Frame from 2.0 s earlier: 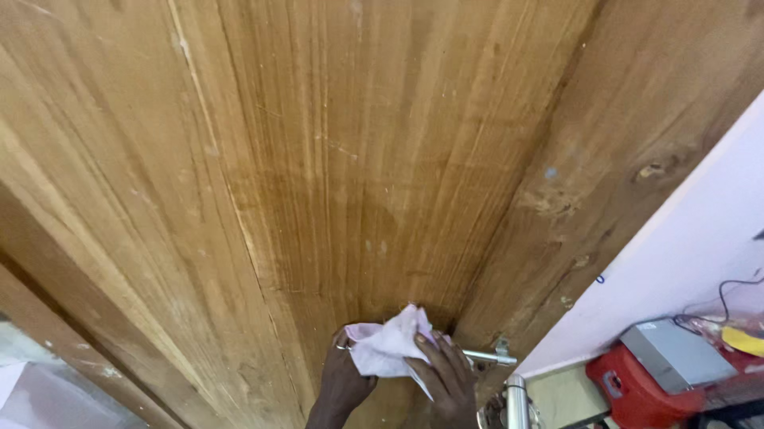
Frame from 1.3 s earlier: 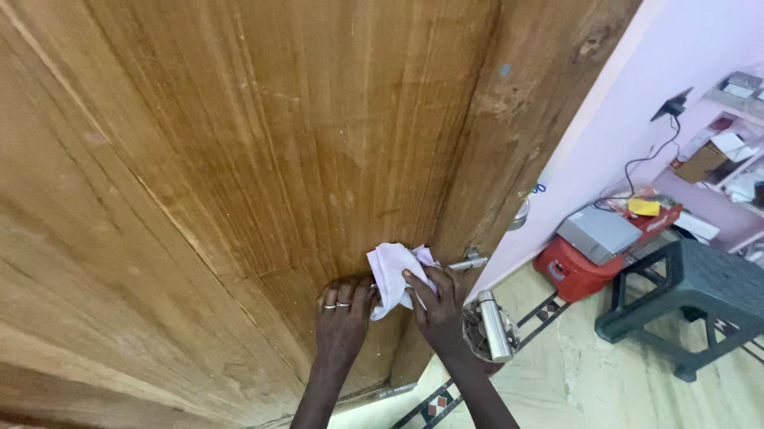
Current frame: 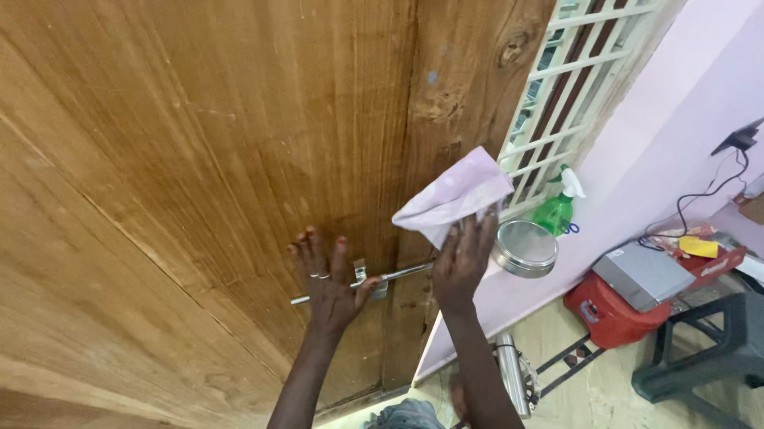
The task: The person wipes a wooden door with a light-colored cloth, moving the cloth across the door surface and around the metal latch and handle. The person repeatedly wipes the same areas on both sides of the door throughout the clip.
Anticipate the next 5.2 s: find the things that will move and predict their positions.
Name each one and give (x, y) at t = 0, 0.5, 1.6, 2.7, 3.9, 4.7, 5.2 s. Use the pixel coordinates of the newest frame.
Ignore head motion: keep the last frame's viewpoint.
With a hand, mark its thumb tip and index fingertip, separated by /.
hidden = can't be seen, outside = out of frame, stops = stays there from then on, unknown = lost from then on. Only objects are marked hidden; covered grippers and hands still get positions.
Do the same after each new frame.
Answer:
light pink cloth: (456, 195) (393, 145) (434, 162) (363, 101) outside (316, 111) (7, 200)
wooden door: (251, 203) (245, 202) (237, 221) (193, 207) stops
left hand: (381, 278)/(339, 239) (385, 257)/(373, 230) (357, 249)/(321, 218) (368, 131)/(387, 73) outside (337, 158)/(352, 106) (27, 227)/outside
right hand: (451, 230)/(464, 205) (395, 161)/(395, 129) (403, 189)/(433, 150) (349, 192)/(370, 146) outside (319, 173)/(351, 133) (51, 237)/(1, 197)

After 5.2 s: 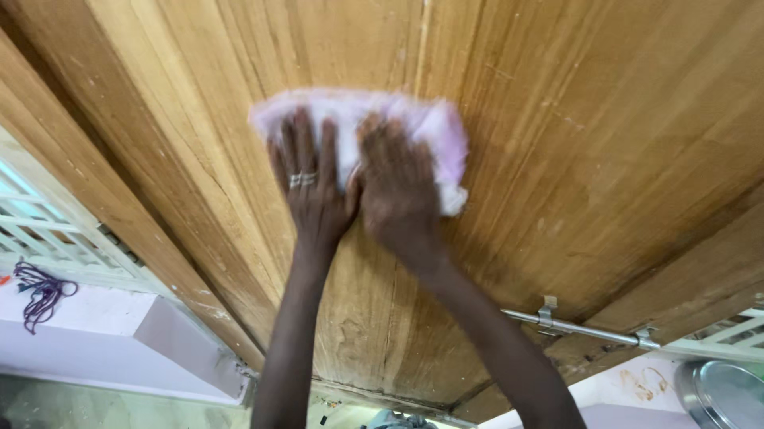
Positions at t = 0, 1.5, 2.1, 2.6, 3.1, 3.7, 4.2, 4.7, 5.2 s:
light pink cloth: (364, 141) (600, 209) outside (248, 213) (336, 222) (763, 128) (757, 222) outside (623, 308)
left hand: (362, 165)/(325, 118) (583, 257)/(639, 224) (385, 7)/outside (260, 233)/(216, 218) (347, 245)/(325, 215) (702, 208)/outside (694, 279)/outside unknown
right hand: (369, 179)/(366, 138) (569, 250)/(632, 230) (394, 45)/outside (256, 239)/(230, 220) (356, 261)/(342, 234) outside (697, 278)/outside outside (602, 348)/(642, 327)

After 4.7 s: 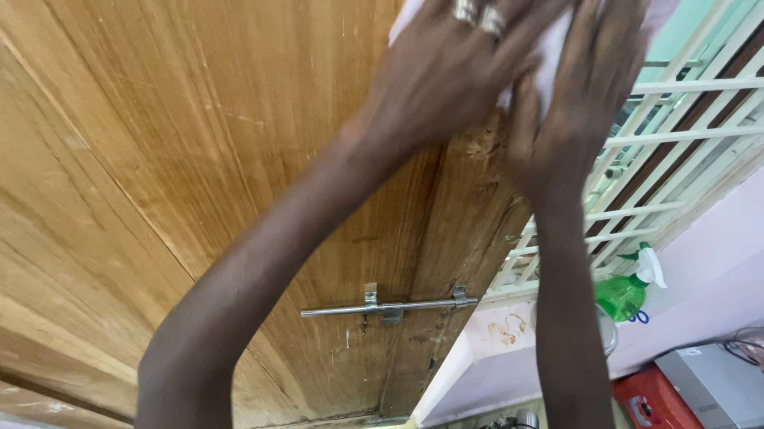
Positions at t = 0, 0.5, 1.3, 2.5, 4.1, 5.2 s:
light pink cloth: (543, 42) (433, 274) (420, 277) (400, 213) outside (271, 342)
right hand: (537, 80)/(596, 19) (428, 316)/(451, 287) (433, 312)/(432, 296) (377, 265)/(409, 232) outside (259, 368)/(285, 344)

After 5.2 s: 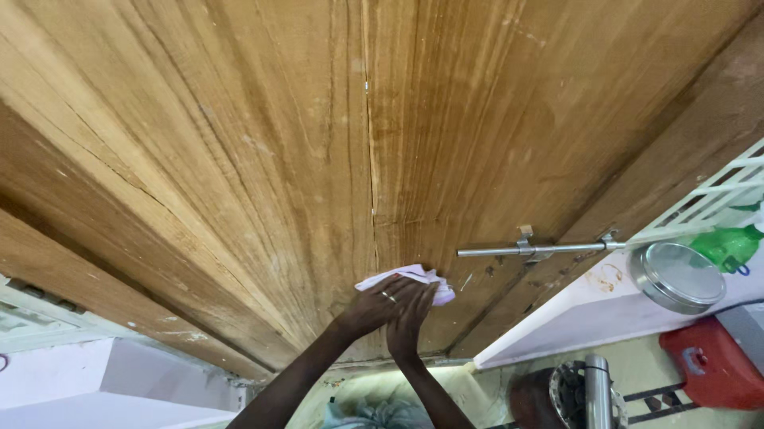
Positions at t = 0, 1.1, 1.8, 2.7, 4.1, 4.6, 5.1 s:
light pink cloth: (408, 282) (560, 241) (667, 213) (642, 222) outside outside outside
wooden door: (394, 167) (394, 167) (445, 178) (442, 189) (505, 332) (483, 403) (417, 409)
left hand: (400, 311)/(419, 288) (553, 274)/(566, 245) (691, 251)/(726, 223) (646, 251)/(654, 234) outside outside outside
right hand: (395, 306)/(420, 285) (565, 270)/(574, 247) (691, 225)/(705, 201) (660, 236)/(665, 208) outside outside outside

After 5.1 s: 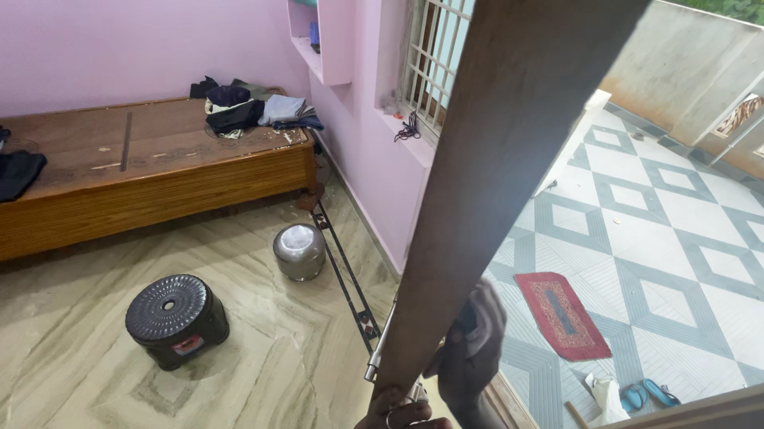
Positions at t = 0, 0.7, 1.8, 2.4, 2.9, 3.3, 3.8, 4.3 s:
light pink cloth: (480, 322) (459, 226) (441, 165) (452, 93) (515, 64) (362, 80) outside (374, 224)
wooden door: (489, 191) (445, 139) (435, 121) (456, 127) (443, 128) (434, 154) stops
left hand: (438, 412)/(452, 413) (504, 306)/(486, 278) (503, 272)/(500, 264) (477, 118)/(479, 78) (514, 90)/(540, 58) (369, 114)/(358, 66) (456, 26)/outside (389, 246)/(361, 226)
right hand: (466, 326)/(490, 290) (457, 252)/(456, 215) (437, 186)/(454, 156) (465, 135)/(486, 97) (512, 110)/(535, 73) (379, 141)/(367, 104) (496, 25)/outside (395, 236)/(372, 224)

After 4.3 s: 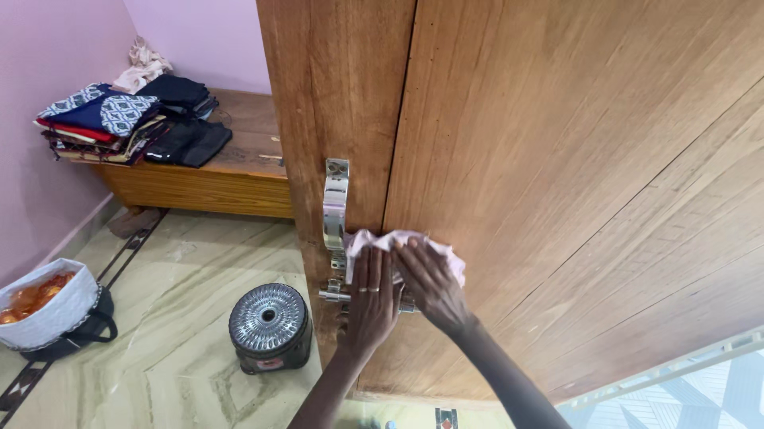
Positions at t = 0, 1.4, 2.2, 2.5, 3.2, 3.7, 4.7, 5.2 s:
light pink cloth: (403, 254) (428, 307) (323, 290) (395, 306) (547, 283) (535, 157) (670, 61) (314, 128)
wooden door: (537, 209) (537, 209) (537, 209) (537, 209) (537, 209) (537, 209) (537, 209) (513, 230)
left hand: (407, 282)/(386, 249) (412, 328)/(416, 303) (305, 308)/(300, 291) (343, 307)/(351, 290) (530, 291)/(565, 275) (487, 218)/(489, 175) (330, 198)/(289, 174) (329, 218)/(332, 213)
right hand: (422, 275)/(401, 252) (428, 326)/(423, 305) (324, 311)/(309, 290) (367, 310)/(358, 299) (508, 288)/(552, 279) (482, 191)/(515, 148) (561, 30)/outside (288, 159)/(267, 113)

